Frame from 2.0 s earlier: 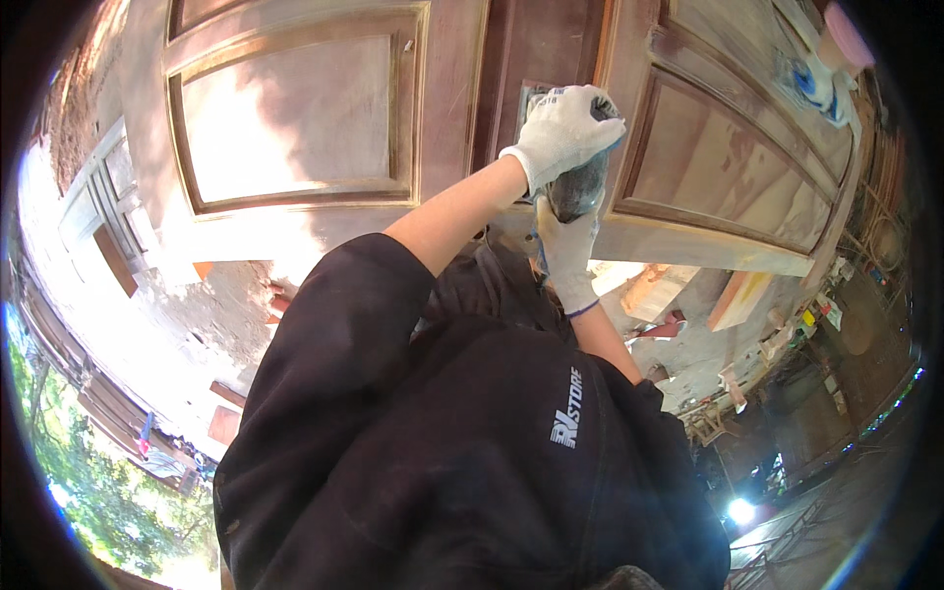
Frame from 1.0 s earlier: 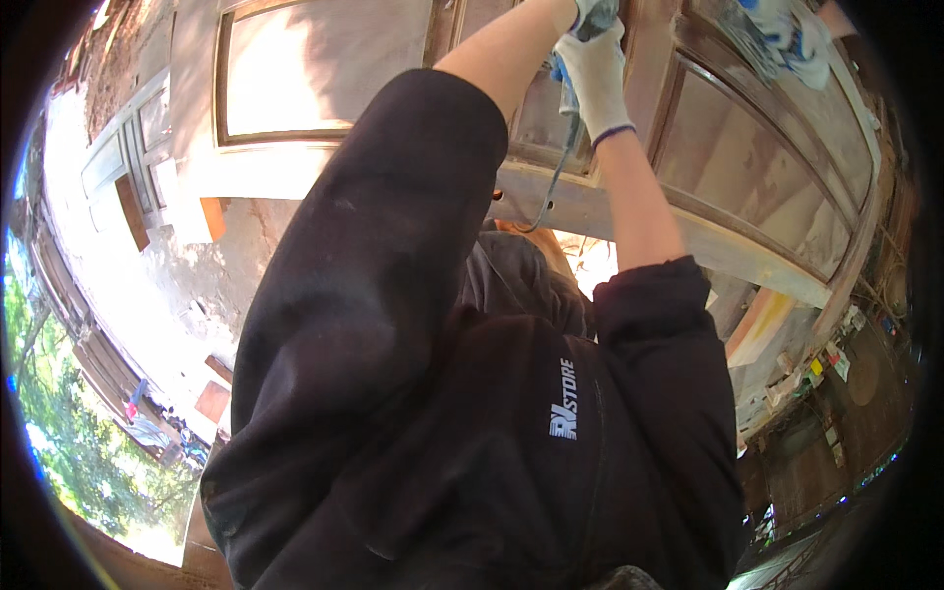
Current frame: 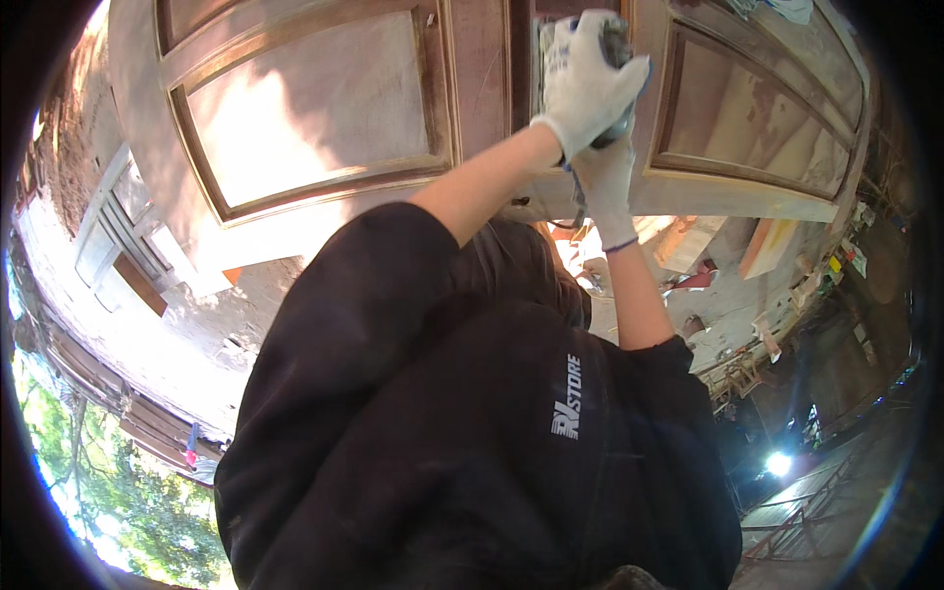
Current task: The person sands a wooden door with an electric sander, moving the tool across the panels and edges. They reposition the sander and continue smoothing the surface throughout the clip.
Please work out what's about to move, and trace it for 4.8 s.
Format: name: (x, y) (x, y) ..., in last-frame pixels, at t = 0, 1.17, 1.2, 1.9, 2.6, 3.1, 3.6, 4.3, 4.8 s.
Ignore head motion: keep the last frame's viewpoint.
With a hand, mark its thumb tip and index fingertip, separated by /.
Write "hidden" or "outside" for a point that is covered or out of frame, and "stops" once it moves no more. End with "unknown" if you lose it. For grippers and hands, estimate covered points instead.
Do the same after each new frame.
electric sander: (597, 86) (579, 121) (584, 116) outside (616, 88) outside outside outside outside
left hand: (648, 71)/(609, 26) (626, 99)/(590, 56) (627, 107)/(592, 64) unknown
right hand: (566, 127)/(610, 99) (555, 157)/(606, 126) (555, 166)/(607, 134) outside (612, 141)/(616, 131) outside (608, 26)/(633, 10) outside outside

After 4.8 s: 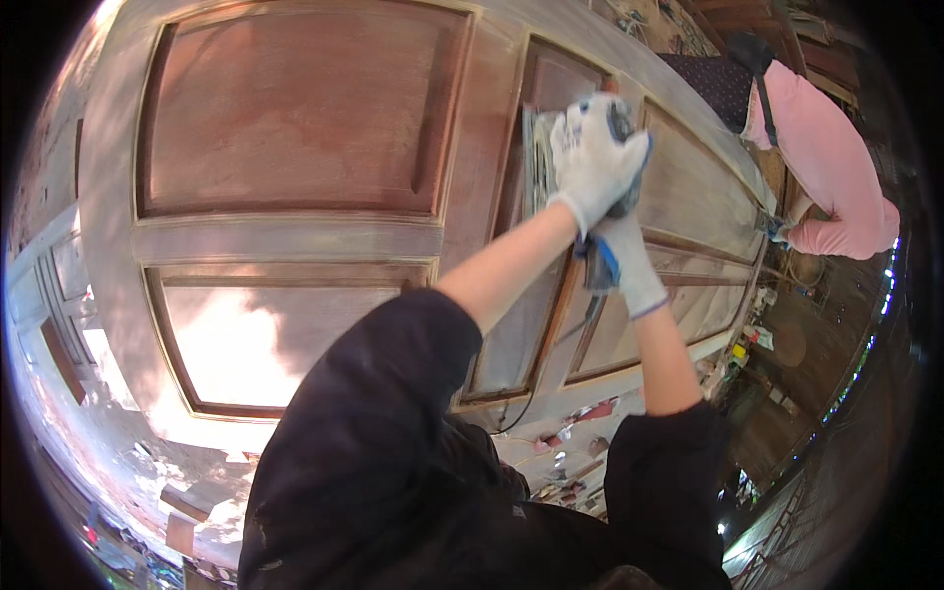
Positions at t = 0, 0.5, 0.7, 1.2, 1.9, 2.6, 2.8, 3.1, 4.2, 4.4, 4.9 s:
electric sander: (599, 165) (616, 133) (601, 233) (633, 126) (620, 114) (540, 354) (583, 256) (623, 149) (469, 432) (519, 422) (437, 441)
left hand: (644, 140)/(617, 109) (660, 101)/(630, 74) (645, 214)/(624, 183) (672, 81)/(647, 57) (658, 53)/(641, 45) (582, 354)/(578, 317) (630, 230)/(618, 207) (660, 87)/(637, 78) (446, 426)/(434, 411) (504, 405)/(491, 387) (383, 429)/(384, 414)
right hand: (572, 206)/(586, 181) (592, 160)/(589, 161) (572, 270)/(576, 263) (611, 148)/(608, 162) (595, 128)/(589, 134) (516, 372)/(537, 352) (552, 288)/(568, 273) (593, 154)/(589, 158) (489, 447)/(489, 412) (521, 437)/(540, 413) (413, 470)/(410, 448)

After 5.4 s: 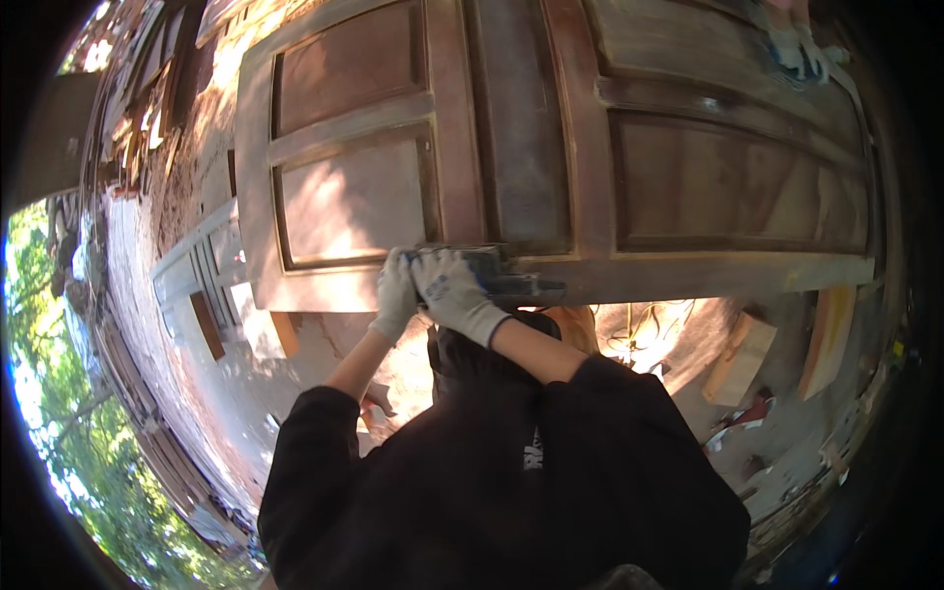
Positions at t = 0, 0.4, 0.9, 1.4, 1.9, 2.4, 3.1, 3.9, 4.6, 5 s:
electric sander: (469, 276) (619, 281) (511, 140) (525, 25) (523, 166) (533, 14) (571, 173) (521, 19) (553, 203) (538, 73)
left hand: (408, 260)/(407, 254) (600, 247)/(599, 240) (424, 160)/(406, 146) (435, 158)/(418, 140) (437, 159)/(419, 140) (443, 160)/(422, 140) (442, 158)/(422, 139) (443, 157)/(422, 138) (442, 155)/(424, 139) (448, 149)/(429, 132)
right hand: (423, 293)/(421, 259) (620, 305)/(622, 259) (508, 161)/(530, 112) (516, 2)/outside (527, 201)/(547, 145) (516, 1)/outside (555, 208)/(587, 196) outside/(515, 3) (538, 233)/(563, 226) (528, 73)/(545, 80)

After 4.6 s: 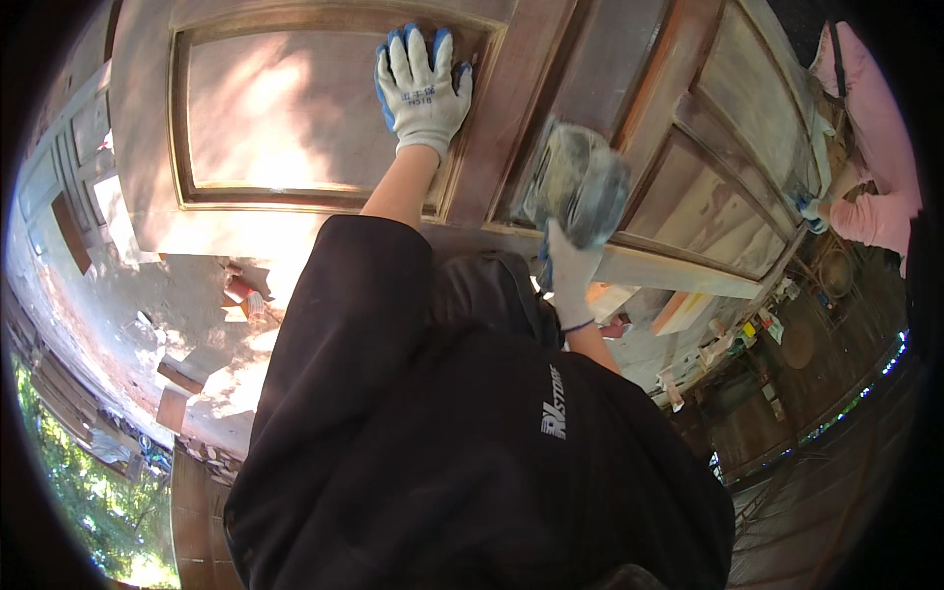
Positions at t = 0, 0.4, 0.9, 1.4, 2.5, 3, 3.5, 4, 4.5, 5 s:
electric sander: (578, 184) (657, 62) (594, 152) (609, 105) (591, 179) (583, 187) (578, 164) (607, 100) (608, 90) outside
right hand: (557, 216)/(576, 209) (653, 59)/(652, 67) (576, 196)/(594, 184) (591, 139)/(602, 131) (575, 216)/(586, 210) (559, 226)/(572, 225) (557, 204)/(565, 200) (583, 129)/(592, 124) (587, 128)/(593, 133) outside

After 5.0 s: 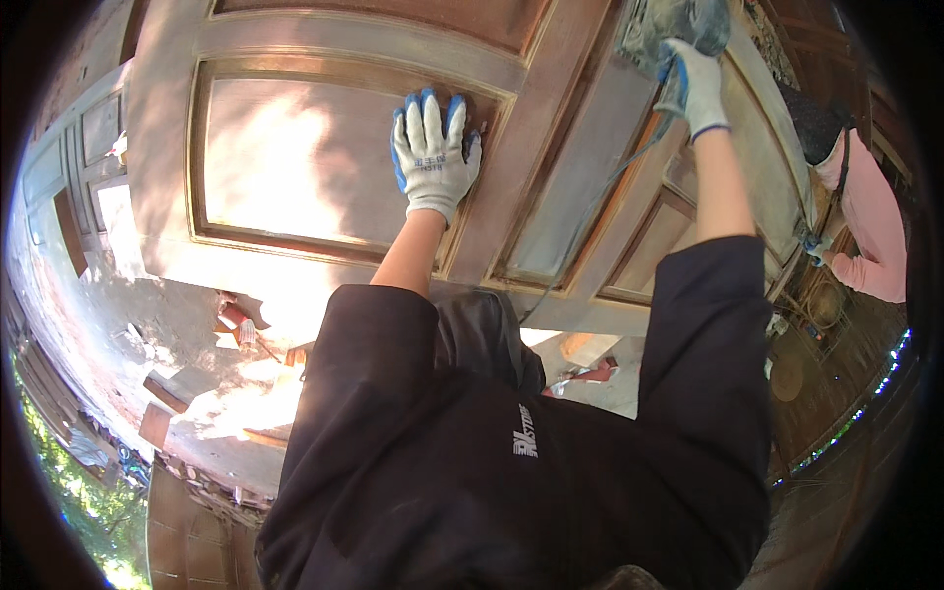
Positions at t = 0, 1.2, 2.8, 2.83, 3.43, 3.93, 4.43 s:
electric sander: (671, 29) (630, 170) (634, 134) (644, 119) outside outside outside
right hand: (665, 40)/(664, 47) (612, 205)/(622, 199) (620, 170)/(634, 159) (628, 150)/(640, 141) outside/(665, 4) outside outside

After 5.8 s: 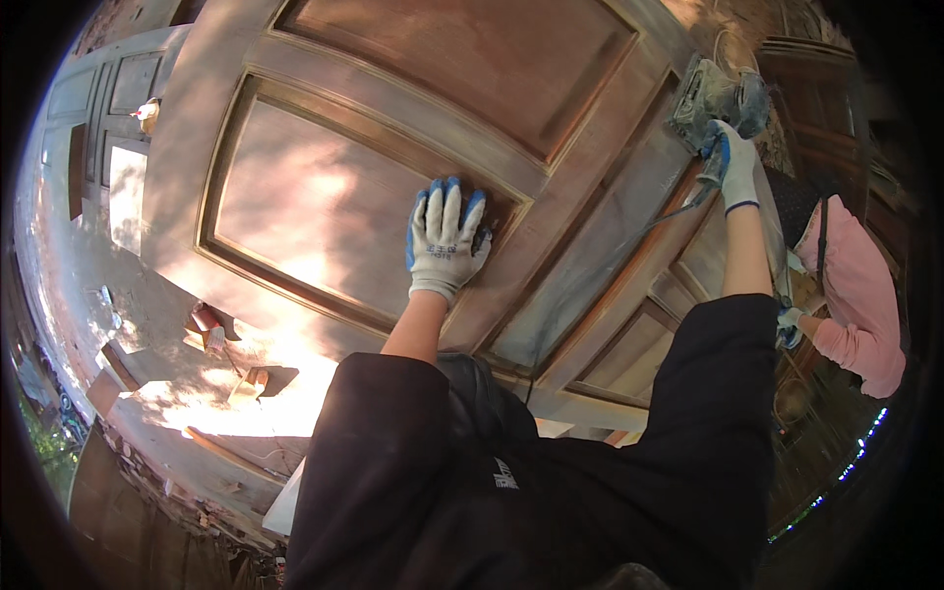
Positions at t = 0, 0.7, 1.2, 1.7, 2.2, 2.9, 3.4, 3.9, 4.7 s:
electric sander: (717, 106) (722, 90) (703, 141) (677, 150) (694, 135) (632, 247) (718, 135) (703, 161) (704, 153)
right hand: (720, 116)/(715, 119) (711, 102)/(707, 106) (690, 153)/(693, 152) (666, 170)/(671, 167) (678, 145)/(678, 144) (616, 277)/(631, 272) (716, 149)/(713, 153) (695, 179)/(698, 178) (697, 176)/(698, 179)

